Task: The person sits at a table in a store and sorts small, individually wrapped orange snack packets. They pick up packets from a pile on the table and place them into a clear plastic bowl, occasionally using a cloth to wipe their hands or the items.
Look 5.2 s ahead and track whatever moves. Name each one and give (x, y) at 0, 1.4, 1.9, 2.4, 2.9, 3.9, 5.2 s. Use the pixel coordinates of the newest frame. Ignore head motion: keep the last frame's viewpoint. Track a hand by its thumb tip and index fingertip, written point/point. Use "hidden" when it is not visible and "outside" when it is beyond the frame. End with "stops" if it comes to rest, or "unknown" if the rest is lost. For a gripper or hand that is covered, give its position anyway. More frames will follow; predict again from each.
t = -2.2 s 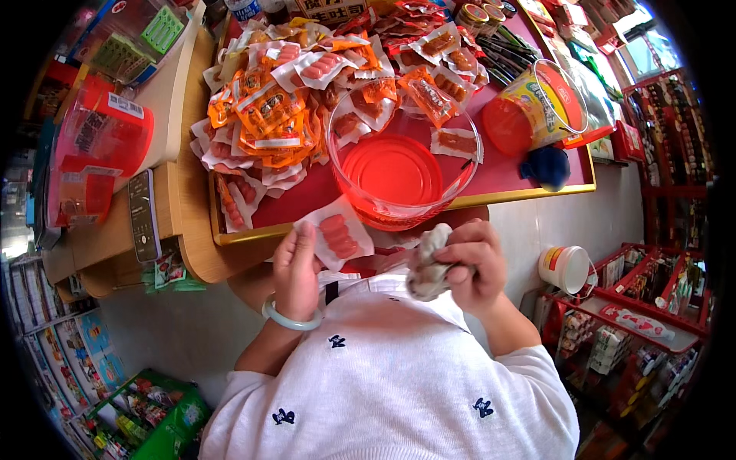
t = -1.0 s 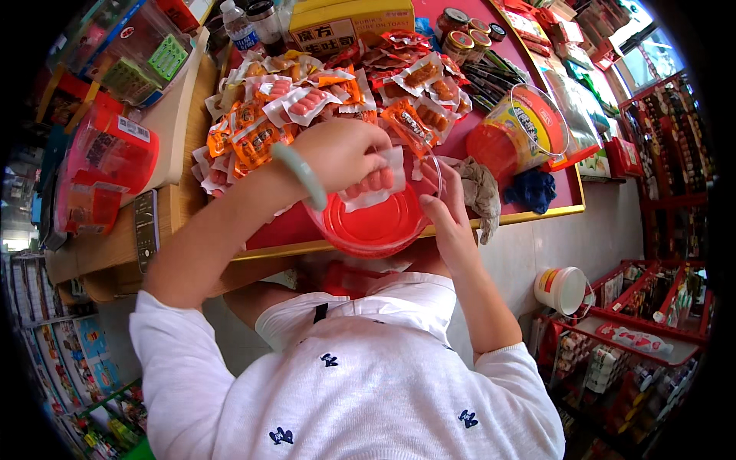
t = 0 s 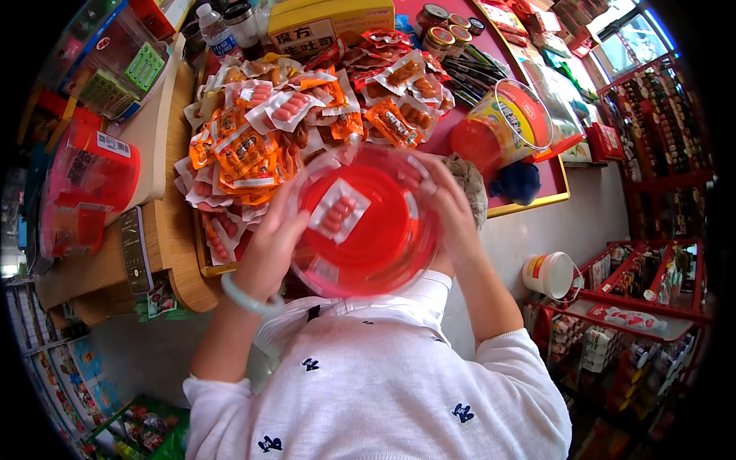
clear plastic bowl with red base: (363, 221) (398, 177) stops
grey-white wiping cloth: (469, 187) (508, 251) (376, 292) (501, 259) (441, 292) (530, 263) (498, 273)
orange and white sausage packet: hidden (248, 98) (388, 213) (429, 302) (398, 283) (374, 182) (374, 182)
orange and white sausage packet: hidden hidden hidden hidden hidden (305, 78) (473, 305)
left hand: (306, 217)/(314, 170) (299, 107)/(291, 95) (338, 233)/(358, 212) (408, 324)/(437, 300) (416, 305)/(430, 298) (306, 81)/(294, 75) (454, 315)/(444, 308)
right hand: (426, 181)/(402, 154) (564, 252)/(547, 217) (376, 345)/(359, 323) (499, 271)/(539, 221) (421, 320)/(446, 277) (571, 275)/(553, 254) (519, 256)/(479, 247)

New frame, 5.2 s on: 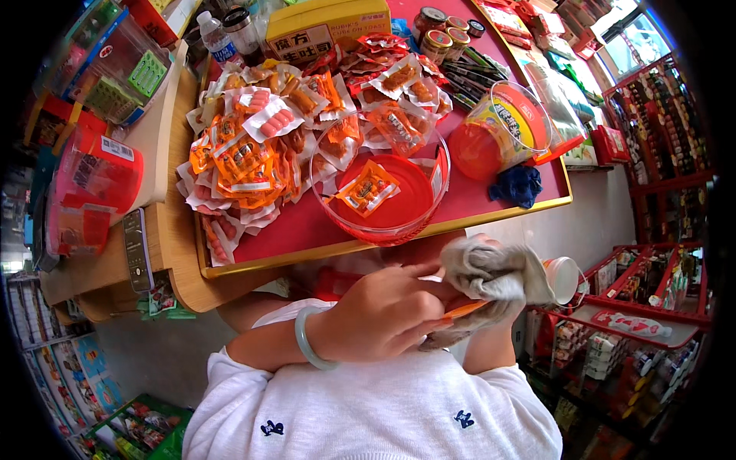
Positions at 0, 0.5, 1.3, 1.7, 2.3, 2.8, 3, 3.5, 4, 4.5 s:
grey-white wiping cloth: (492, 278) (484, 279) (451, 331) (458, 275) (464, 274) (478, 277) (487, 273) (484, 272) (468, 240) (461, 235)
orange and white sausage packet: (462, 309) (458, 291) (447, 366) (418, 317) (393, 164) (390, 187) stops
orange and white sausage packet: (274, 121) (274, 121) (274, 121) (274, 121) (274, 121) (275, 119) (275, 119) (294, 96) (481, 264) (430, 267)
left hand: (441, 319)/(430, 311) (434, 300)/(424, 294) (424, 349)/(422, 358) (365, 307)/(354, 305) (370, 160)/(370, 149) (314, 105)/(306, 86) (271, 118)/(248, 98) (291, 120)/(271, 92) (445, 278)/(466, 259) (425, 265)/(425, 256)
right hand: (511, 261)/(471, 252) (476, 299)/(493, 281) (461, 355)/(421, 330) (465, 260)/(452, 268) (488, 243)/(470, 243) (527, 257)/(492, 260) (537, 269)/(513, 250) (509, 290)/(489, 249) (480, 281)/(455, 236) (448, 245)/(461, 224)

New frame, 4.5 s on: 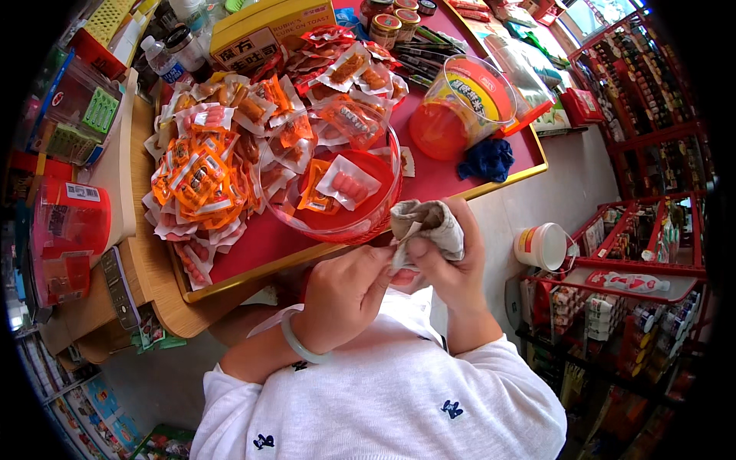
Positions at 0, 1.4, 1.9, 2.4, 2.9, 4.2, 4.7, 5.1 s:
grey-white wiping cloth: (428, 227) (458, 253) (464, 231) (428, 220) (443, 225) (429, 265) (445, 252) (438, 261)
orange and white sausage packet: (403, 262) (326, 183) stops
orange and white sausage packet: hidden hidden (193, 160) (404, 260) (438, 291) hidden (336, 174) (336, 174)
orange and white sausage packet: hidden hidden hidden hidden hidden hidden (227, 134) (263, 179)
left hand: (394, 263)/(393, 254) (256, 133)/(236, 113) (195, 169)/(188, 154) (373, 286)/(417, 246) (398, 297)/(430, 281) (335, 148)/(318, 99) (225, 116)/(214, 114) (210, 172)/(227, 175)
right hand: (414, 240)/(426, 214) (515, 239)/(480, 222) (513, 251)/(483, 205) (369, 298)/(400, 222) (483, 241)/(439, 203) (495, 246)/(452, 221) (511, 254)/(474, 209) (472, 280)/(429, 208)

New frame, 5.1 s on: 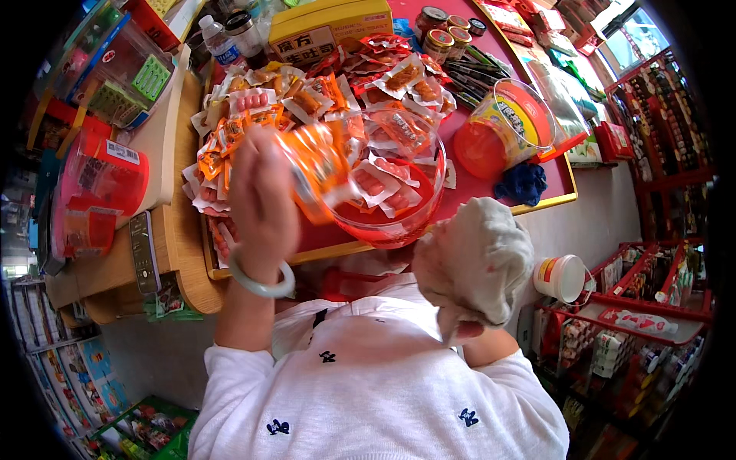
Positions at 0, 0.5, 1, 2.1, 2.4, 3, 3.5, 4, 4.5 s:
grey-white wiping cloth: (474, 264) (425, 251) (445, 237) (484, 253) (506, 249) (500, 273) (391, 264) (405, 248) (437, 264)
orange and white sausage packet: (316, 168) (452, 317) (434, 257) (364, 179) stops
orange and white sausage packet: (252, 100) (252, 100) (252, 100) (252, 100) (243, 102) (213, 121) (287, 190) (401, 290) (409, 265)
left hand: (276, 150)/(288, 156) (443, 330)/(433, 332) (402, 264)/(399, 263) (359, 137)/(354, 134) (236, 104)/(222, 106) (194, 127)/(209, 124) (394, 286)/(401, 286) (390, 274)/(398, 259) (395, 248)/(397, 243)
right hand: (503, 285)/(471, 215) (451, 241)/(415, 248) (417, 297)/(435, 228) (500, 256)/(498, 234) (539, 269)/(530, 233) (509, 317)/(507, 264) (420, 280)/(408, 243) (415, 321)/(395, 254) (394, 291)/(407, 258)

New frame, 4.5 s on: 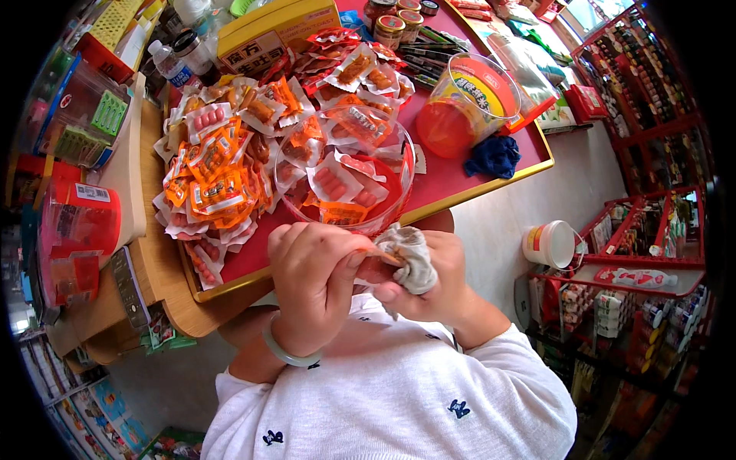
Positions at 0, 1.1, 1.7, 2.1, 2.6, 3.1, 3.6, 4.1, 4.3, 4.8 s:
grey-white wiping cloth: (408, 258) (478, 244) (470, 247) (430, 231) (406, 268) (407, 280) (464, 269) (441, 253) (425, 259) (422, 235)
orange and white sausage packet: (377, 263) (349, 196) (349, 196) (349, 196) (349, 196) hidden hidden hidden hidden hidden
orange and white sausage packet: (214, 149) (216, 149) (423, 264) (418, 273) (402, 318) (350, 164) (365, 207) stops
orange and white sausage packet: (216, 193) (216, 193) (216, 193) (216, 193) (216, 193) (216, 193) (218, 191) (220, 189) (205, 192) (378, 274)
left hand: (361, 248)/(363, 242) (217, 156)/(208, 146) (387, 288)/(412, 236) (398, 286)/(421, 255) (406, 327)/(351, 232) (346, 136)/(338, 122) (255, 163)/(231, 136) (213, 179)/(204, 163) (176, 197)/(182, 169) (343, 289)/(390, 254)
right hand: (366, 291)/(377, 255) (514, 301)/(494, 230) (438, 272)/(424, 205) (459, 232)/(425, 207) (401, 307)/(361, 263) (425, 310)/(403, 284) (511, 299)/(475, 238) (476, 324)/(442, 255) (400, 321)/(386, 239) (356, 284)/(358, 220)

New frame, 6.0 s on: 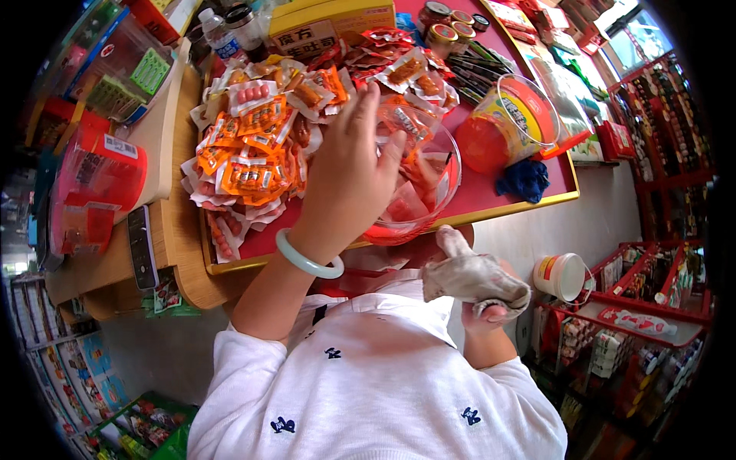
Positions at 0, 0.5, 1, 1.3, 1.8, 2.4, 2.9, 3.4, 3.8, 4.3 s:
grey-white wiping cloth: (477, 282) (484, 258) (466, 260) (410, 222) (485, 225) (393, 268) (494, 257) (477, 251) (408, 255) (409, 265)
orange and white sausage packet: hidden (246, 162) (251, 173) (307, 210) (430, 289) (353, 184) (361, 181) stops
orange and white sausage packet: (252, 177) (252, 177) (252, 177) (252, 177) (252, 177) (252, 177) (276, 174) (237, 176) (362, 242) (389, 292)
left hand: (395, 135)/(371, 91) (267, 198)/(257, 164) (241, 188)/(244, 161) (384, 265)/(396, 241) (401, 282)/(423, 267) (335, 154)/(350, 152) (282, 168)/(274, 156) (240, 192)/(245, 172) (363, 269)/(383, 232) (364, 288)/(384, 256)
right hand: (484, 327)/(468, 266) (505, 296)/(516, 244) (459, 306)/(463, 246) (395, 277)/(411, 201) (508, 222)/(488, 181) (395, 311)/(387, 274) (557, 296)/(528, 241) (557, 302)/(504, 228) (358, 279)/(357, 245) (394, 321)/(387, 261)

